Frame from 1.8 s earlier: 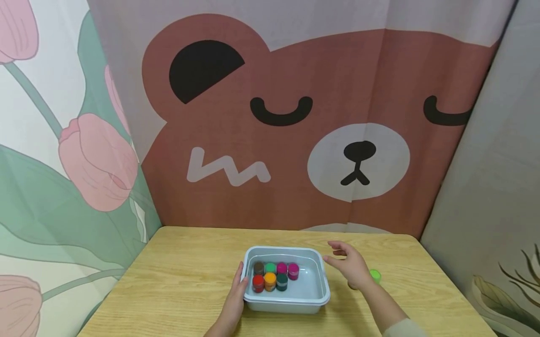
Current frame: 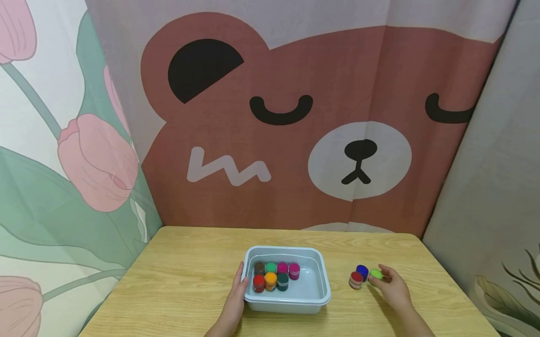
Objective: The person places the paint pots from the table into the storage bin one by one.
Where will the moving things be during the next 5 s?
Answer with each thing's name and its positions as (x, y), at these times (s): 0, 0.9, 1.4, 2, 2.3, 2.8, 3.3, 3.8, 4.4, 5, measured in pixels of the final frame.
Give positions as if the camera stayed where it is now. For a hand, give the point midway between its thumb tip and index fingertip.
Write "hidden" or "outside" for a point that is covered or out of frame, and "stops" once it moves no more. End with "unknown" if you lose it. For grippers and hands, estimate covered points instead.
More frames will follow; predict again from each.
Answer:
lime green paint pot: (375, 277) (377, 277) (378, 269) (360, 257) (348, 255) (321, 257) (301, 262) (295, 269) (294, 273) (294, 276)
right hand: (377, 270) (378, 271) (378, 262) (359, 253) (346, 252) (320, 254) (300, 262) (294, 270) (293, 276) (292, 279)

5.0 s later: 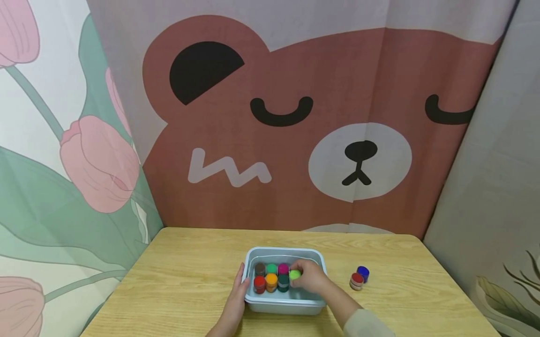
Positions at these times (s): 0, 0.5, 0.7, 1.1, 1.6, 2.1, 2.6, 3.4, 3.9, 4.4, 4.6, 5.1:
right hand: (293, 280) (293, 280) (293, 279) (293, 280) (293, 281) (293, 276) (310, 262) (343, 262) (353, 271) (358, 276) stops

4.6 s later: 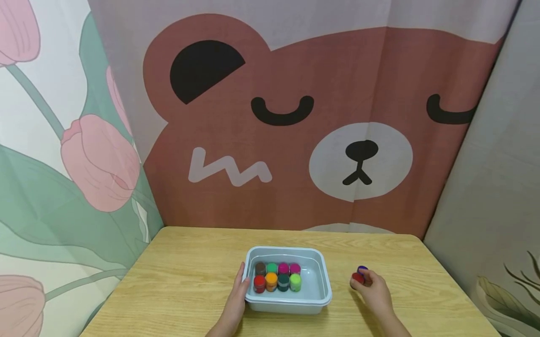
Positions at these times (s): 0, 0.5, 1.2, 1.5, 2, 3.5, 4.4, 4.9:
dark red paint pot: (357, 280) (356, 281) (354, 282) (351, 280) (347, 272) (306, 263) (284, 278) (282, 282)
right hand: (358, 277) (356, 278) (353, 278) (352, 276) (347, 268) (303, 262) (282, 278) (278, 283)

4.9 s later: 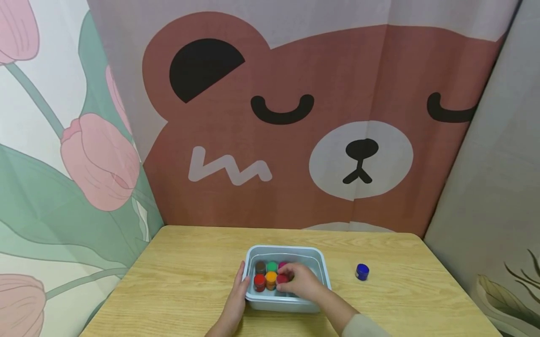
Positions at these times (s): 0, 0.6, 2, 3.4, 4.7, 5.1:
dark red paint pot: (283, 281) (282, 283) (281, 291) stops
right hand: (278, 282) (278, 284) (278, 289) (300, 265) (352, 258) (360, 262)

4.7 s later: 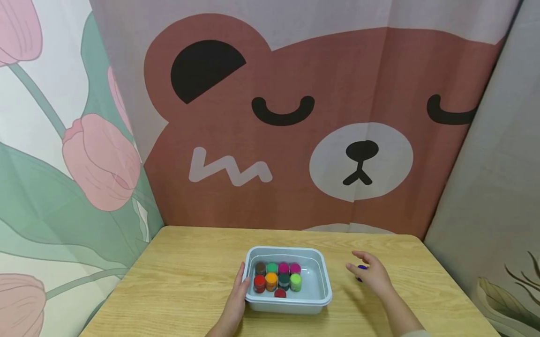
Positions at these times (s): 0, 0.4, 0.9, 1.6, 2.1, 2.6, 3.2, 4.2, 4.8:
blue paint pot: (362, 272) (362, 272) (363, 272) (363, 272) (357, 266) (344, 258) (326, 255) (297, 271) (295, 280)
right hand: (352, 259) (360, 263) (363, 266) (363, 267) (357, 263) (344, 255) (325, 253) (294, 272) (291, 284)

